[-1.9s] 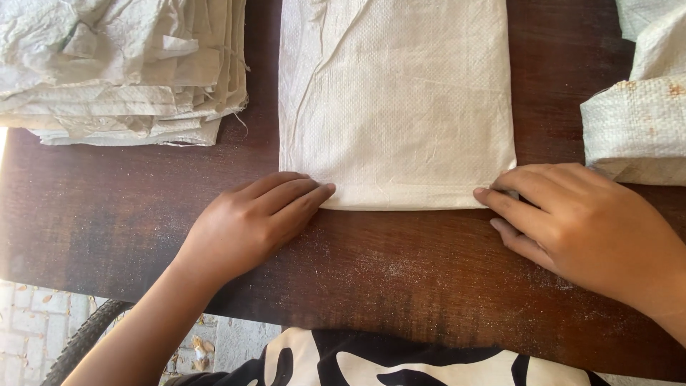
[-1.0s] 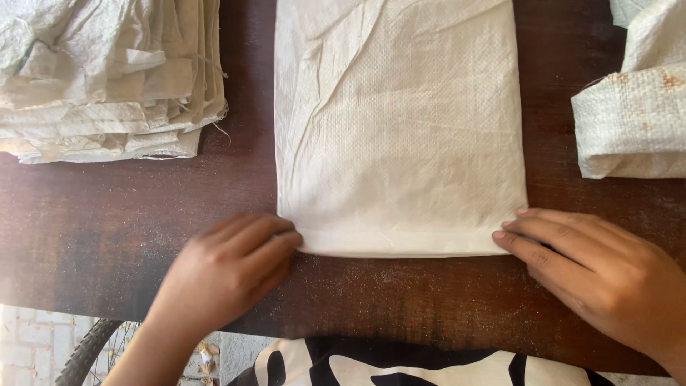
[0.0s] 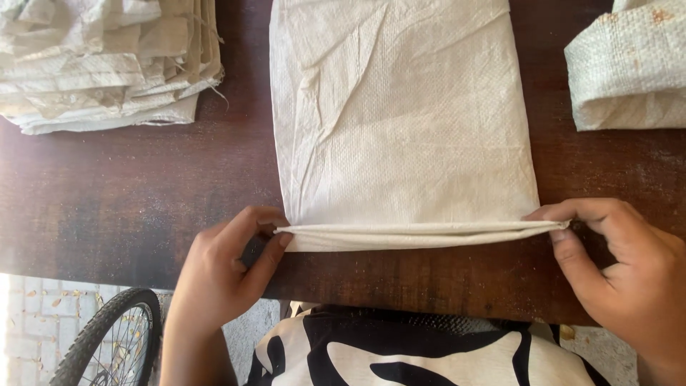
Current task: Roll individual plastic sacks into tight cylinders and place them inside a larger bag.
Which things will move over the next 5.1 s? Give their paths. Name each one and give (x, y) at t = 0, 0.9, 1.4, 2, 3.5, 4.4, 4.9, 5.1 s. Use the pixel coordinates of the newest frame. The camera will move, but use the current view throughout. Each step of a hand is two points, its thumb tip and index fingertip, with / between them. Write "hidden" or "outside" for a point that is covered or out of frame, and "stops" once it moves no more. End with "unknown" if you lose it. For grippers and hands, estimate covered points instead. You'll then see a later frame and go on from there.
plain white woven sack: (399, 118) (391, 110) (399, 95) (393, 104) (385, 78) (377, 53) (392, 53) (396, 30)
left hand: (283, 236)/(280, 223) (298, 258)/(304, 211) (282, 240)/(288, 198) (285, 214)/(302, 186) (364, 141)/(382, 119) (350, 134)/(367, 114) (361, 98)/(384, 66) (363, 84)/(381, 59)
right hand: (551, 229)/(547, 213) (537, 244)/(530, 202) (521, 228)/(512, 197) (528, 206)/(517, 184) (470, 199)/(447, 140) (489, 128)/(455, 90) (473, 178)/(443, 114) (482, 99)/(415, 50)

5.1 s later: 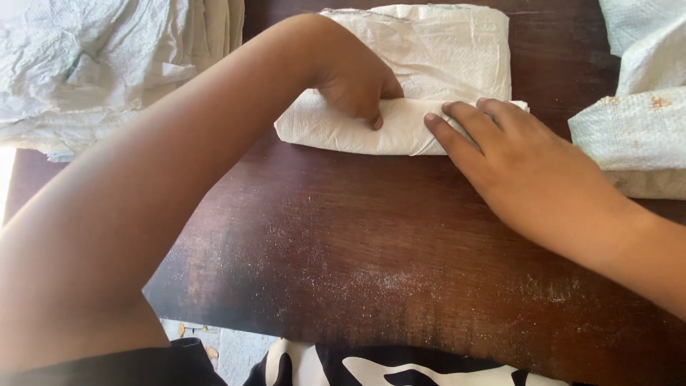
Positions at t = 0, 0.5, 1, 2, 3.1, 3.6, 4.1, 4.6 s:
plain white woven sack: (413, 91) (398, 151) (396, 152) (382, 106) (393, 162) (391, 75) (350, 51) (364, 53)
left hand: (381, 131)/(397, 111) (356, 218)/(369, 189) (355, 223)/(377, 184) (371, 168)/(388, 107) (370, 172)/(358, 151) (387, 154)/(390, 117) (404, 99)/(399, 69) (413, 117)/(413, 99)
right hand: (483, 153)/(428, 109) (484, 219)/(434, 184) (503, 249)/(474, 202) (456, 142)/(414, 90) (436, 182)/(424, 133) (443, 149)/(473, 126) (404, 231)/(427, 138) (383, 227)/(402, 159)

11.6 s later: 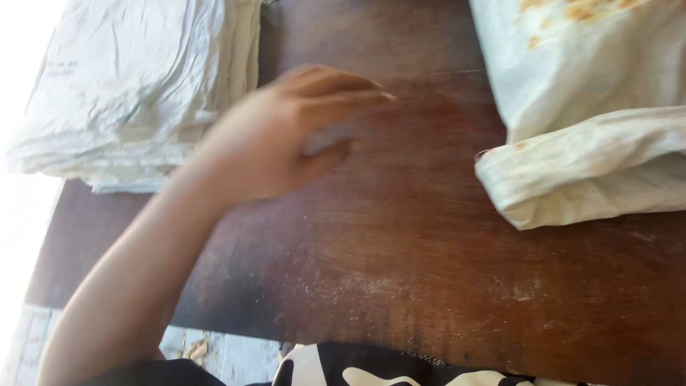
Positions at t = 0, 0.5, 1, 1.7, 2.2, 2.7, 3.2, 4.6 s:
bundle of folded printed sacks: (139, 70) (139, 70) (163, 86) (268, 100) (364, 113) (363, 105) (394, 105) (436, 121)
left hand: (356, 145)/(386, 94) (38, 102)/outside (118, 124)/(85, 120) unknown

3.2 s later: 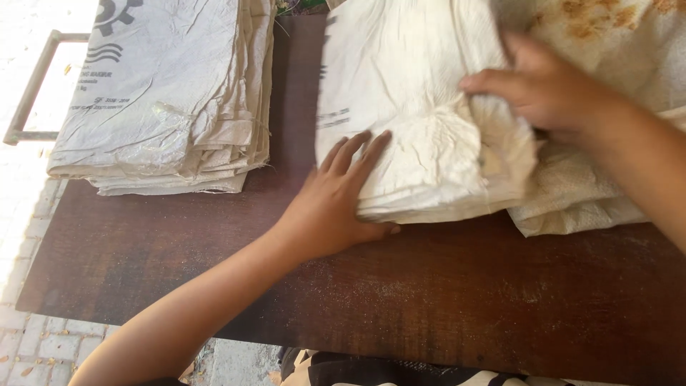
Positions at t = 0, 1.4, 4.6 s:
bundle of folded printed sacks: (418, 107) (460, 124) (313, 112)
creased white woven sack: hidden (539, 133) (495, 91)
left hand: (391, 237)/(386, 137) (445, 54)/(468, 90) (337, 204)/(316, 196)
right hand: (463, 83)/(457, 62) (537, 95)/(509, 47) (602, 52)/(603, 16)

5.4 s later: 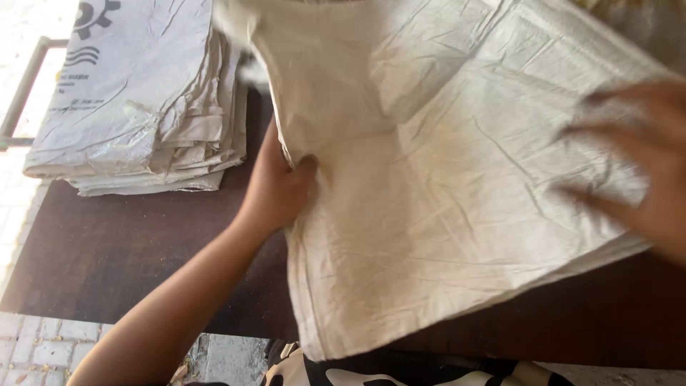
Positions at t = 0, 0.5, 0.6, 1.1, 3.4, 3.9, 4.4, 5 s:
creased white woven sack: (439, 172) (410, 174) (408, 171) (392, 143) hidden (400, 96) (457, 110) (378, 130)
left hand: (311, 160)/(297, 108) (240, 147)/(232, 89) (217, 135)/(210, 102) (270, 134)/(224, 52) (360, 182)/(361, 135) (380, 178)/(397, 125) (290, 86)/(325, 47) (355, 250)/(359, 204)
right hand: (549, 204)/(555, 143) (606, 188)/(603, 119) (599, 185)/(593, 121) (527, 203)/(515, 152) unknown

